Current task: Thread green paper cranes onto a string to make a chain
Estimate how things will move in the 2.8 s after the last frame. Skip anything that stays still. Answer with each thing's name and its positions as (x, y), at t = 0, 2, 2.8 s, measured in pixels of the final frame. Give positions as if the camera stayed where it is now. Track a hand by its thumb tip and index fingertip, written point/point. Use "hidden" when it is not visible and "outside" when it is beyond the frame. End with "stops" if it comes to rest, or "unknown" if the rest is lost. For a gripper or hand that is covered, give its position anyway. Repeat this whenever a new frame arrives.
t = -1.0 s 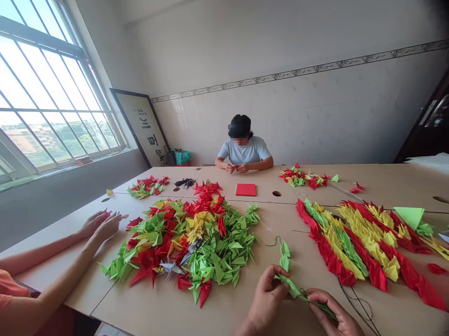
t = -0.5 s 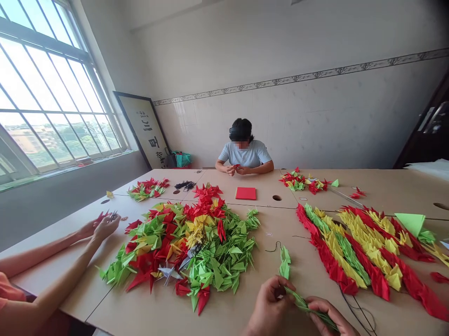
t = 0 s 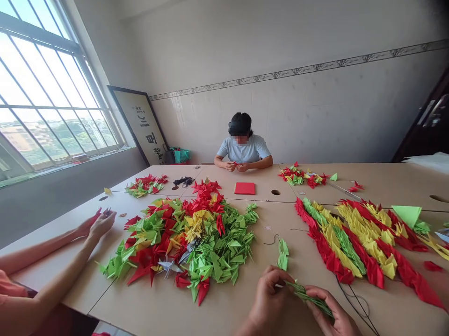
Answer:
left hand: (293, 290)/(297, 286) (297, 283)/(300, 293) (304, 297)/(304, 291)

